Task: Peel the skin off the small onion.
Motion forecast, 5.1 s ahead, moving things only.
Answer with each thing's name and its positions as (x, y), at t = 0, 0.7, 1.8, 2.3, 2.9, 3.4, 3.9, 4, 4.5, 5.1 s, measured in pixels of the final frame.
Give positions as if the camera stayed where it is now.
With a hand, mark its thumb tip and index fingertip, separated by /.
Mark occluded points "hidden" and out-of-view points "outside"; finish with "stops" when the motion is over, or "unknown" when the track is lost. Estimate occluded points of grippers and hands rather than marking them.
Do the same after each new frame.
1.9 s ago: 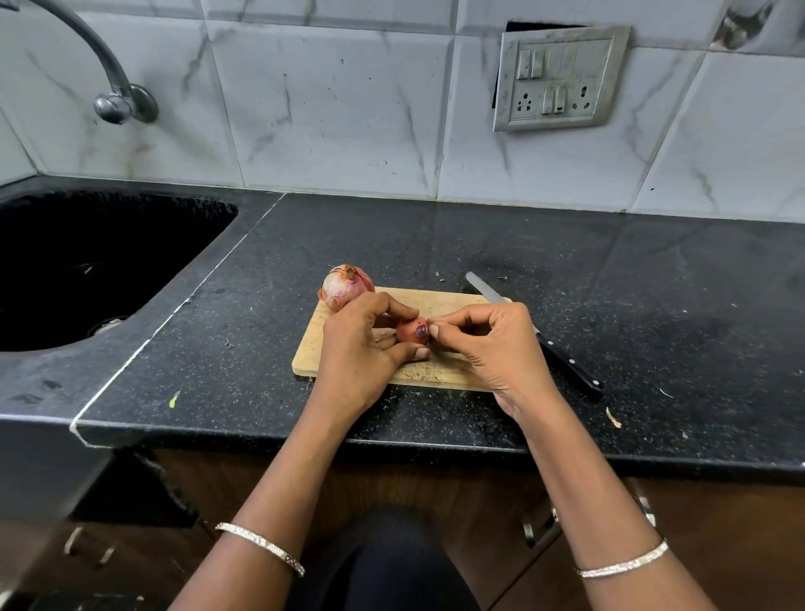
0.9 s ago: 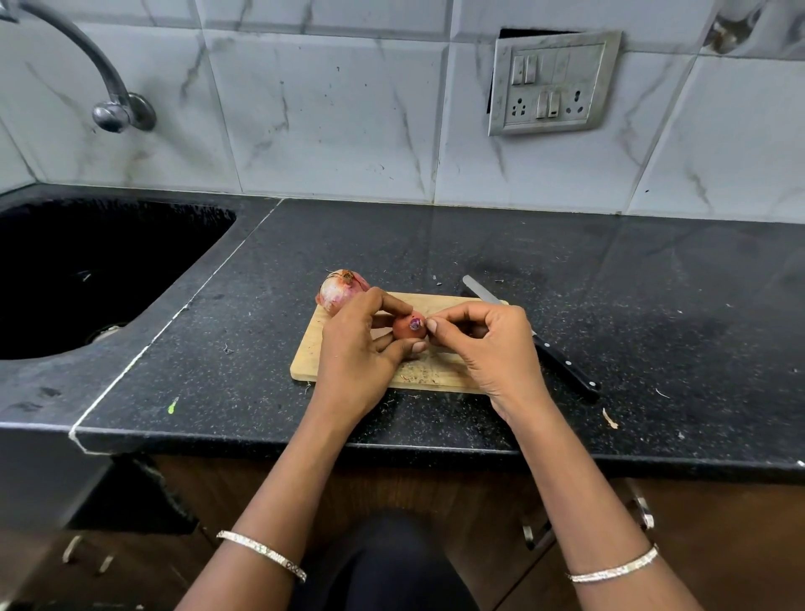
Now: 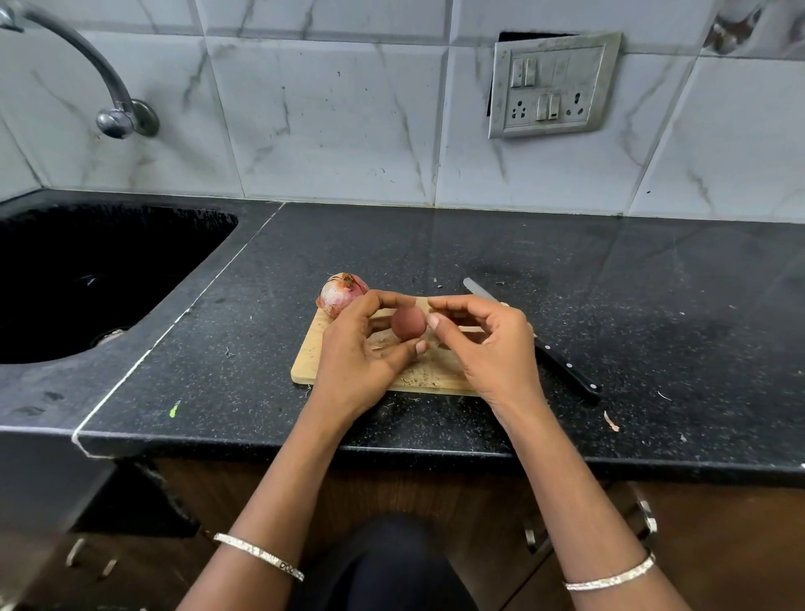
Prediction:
right hand: (435, 318)/(431, 302) (432, 324)/(427, 321) (444, 317)/(440, 319) (459, 304)/(459, 301) (428, 312)/(424, 302) (422, 317)/(422, 303) (434, 317)/(435, 319) (436, 317)/(438, 318) (449, 309)/(447, 312) (469, 302)/(466, 306)

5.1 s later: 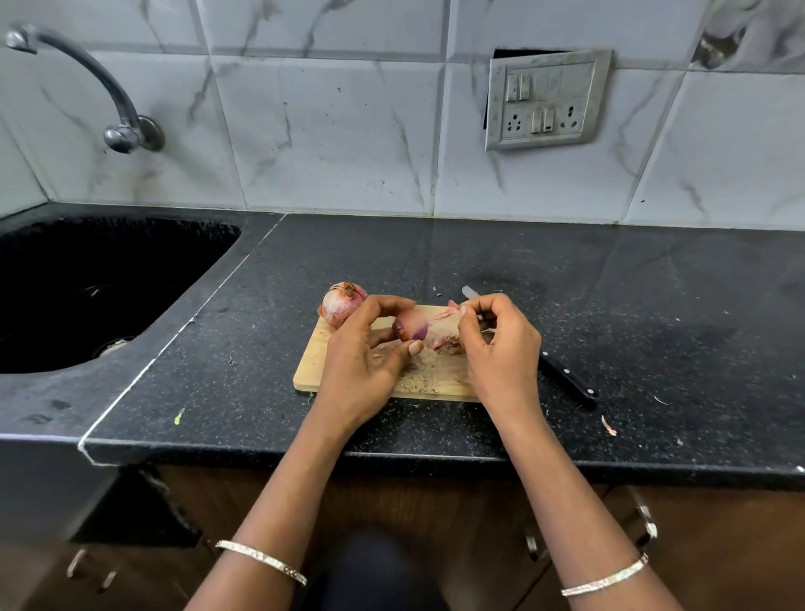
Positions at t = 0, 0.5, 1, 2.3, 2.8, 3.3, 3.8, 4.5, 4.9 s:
left hand: (417, 343)/(411, 307) (413, 347)/(409, 308) (416, 353)/(407, 313) (425, 354)/(411, 311) (420, 353)/(397, 311) (417, 351)/(398, 312) (422, 360)/(410, 322) stops
right hand: (467, 309)/(465, 313) (430, 322)/(430, 309) (446, 324)/(439, 317) (433, 316)/(438, 309) (446, 326)/(474, 316) (424, 326)/(423, 305) (427, 330)/(423, 326) (432, 327)/(428, 326) (434, 327)/(430, 327)

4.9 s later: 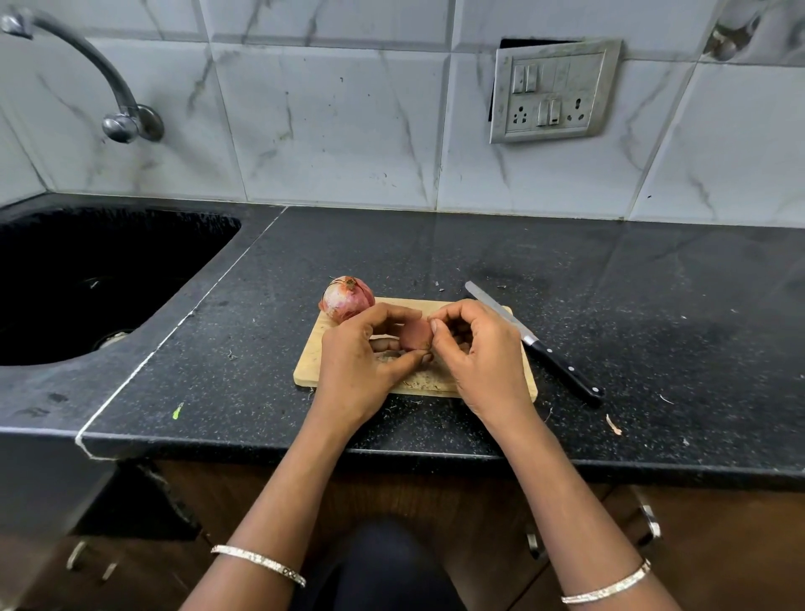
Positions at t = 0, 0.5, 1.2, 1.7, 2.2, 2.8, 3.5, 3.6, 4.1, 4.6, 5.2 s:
right hand: (437, 322)/(433, 323) (429, 322)/(425, 318) (434, 324)/(436, 325) (428, 330)/(427, 326) (435, 329)/(437, 326) (453, 319)/(454, 318) (433, 325)/(430, 328) (434, 323)/(432, 329) (426, 320)/(425, 311) (428, 325)/(423, 320) (437, 320)/(439, 324)

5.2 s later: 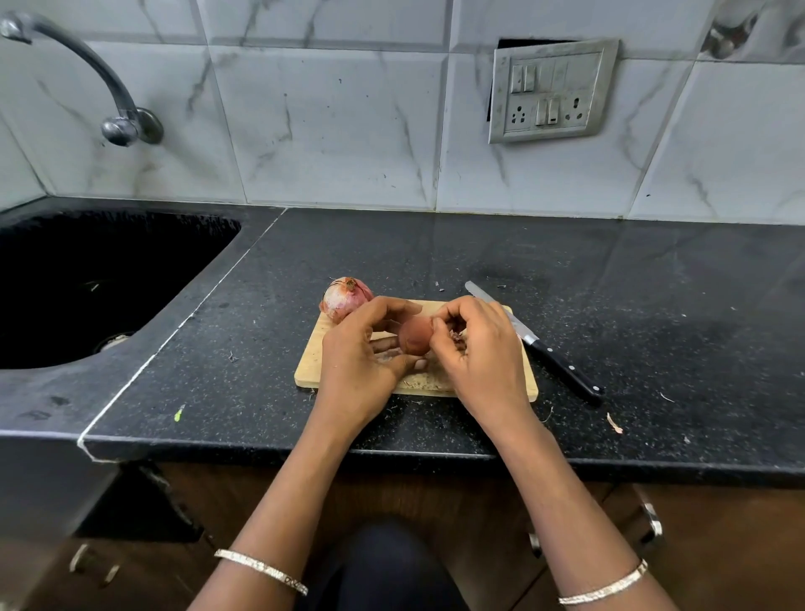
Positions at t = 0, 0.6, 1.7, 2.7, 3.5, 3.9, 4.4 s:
small red onion: (416, 334) (420, 322) (407, 318) (412, 320) (411, 321) (410, 325) (411, 331)
left hand: (426, 361)/(418, 308) (421, 344)/(421, 301) (412, 325)/(410, 301) (416, 326)/(413, 303) (426, 343)/(417, 294) (418, 344)/(410, 305) (419, 351)/(401, 320)
right hand: (437, 321)/(439, 324) (451, 312)/(449, 312) (423, 318)/(424, 306) (462, 322)/(447, 292) (447, 321)/(442, 307) (422, 324)/(421, 304) (428, 330)/(425, 311)

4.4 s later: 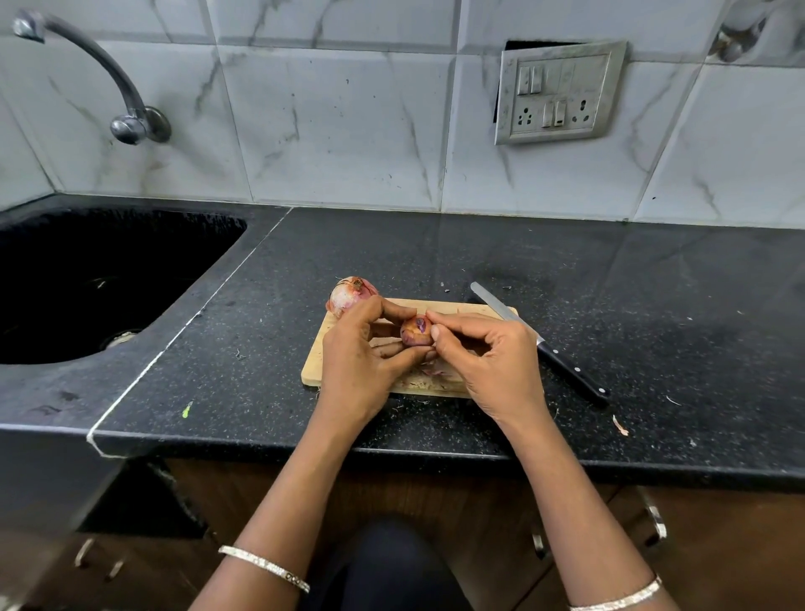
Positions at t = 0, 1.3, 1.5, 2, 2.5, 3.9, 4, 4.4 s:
right hand: (435, 331)/(432, 311) (432, 336)/(432, 315) (432, 338)/(433, 314) (434, 335)/(435, 315) (441, 340)/(434, 319) stops

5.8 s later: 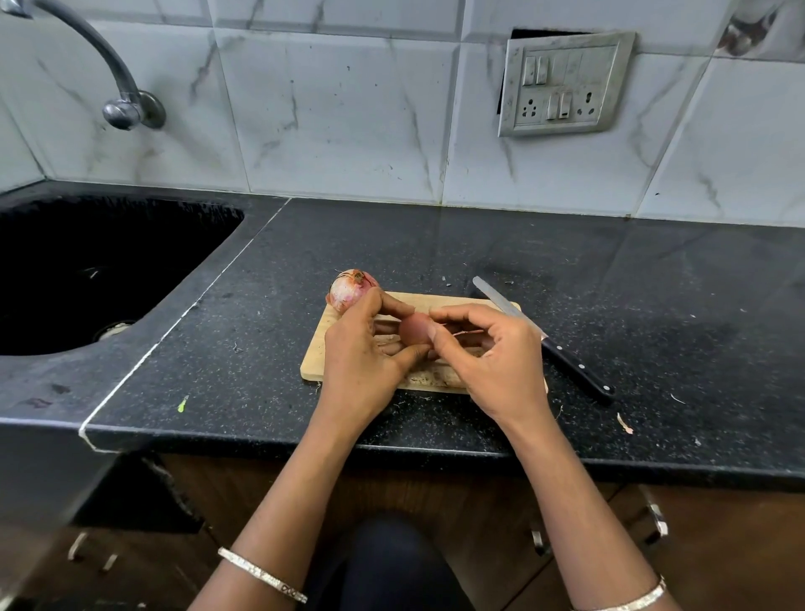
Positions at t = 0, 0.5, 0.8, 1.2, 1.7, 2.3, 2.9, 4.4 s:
left hand: (431, 345)/(408, 315) (437, 353)/(410, 323) (443, 350)/(415, 312) (430, 344)/(407, 309) (435, 345)/(419, 304) stops
right hand: (434, 326)/(432, 309) (442, 326)/(437, 317) (477, 305)/(459, 306) (437, 326)/(433, 320) (450, 312)/(450, 317) (460, 315)/(443, 302) (439, 328)/(436, 317) (439, 326)/(436, 325)

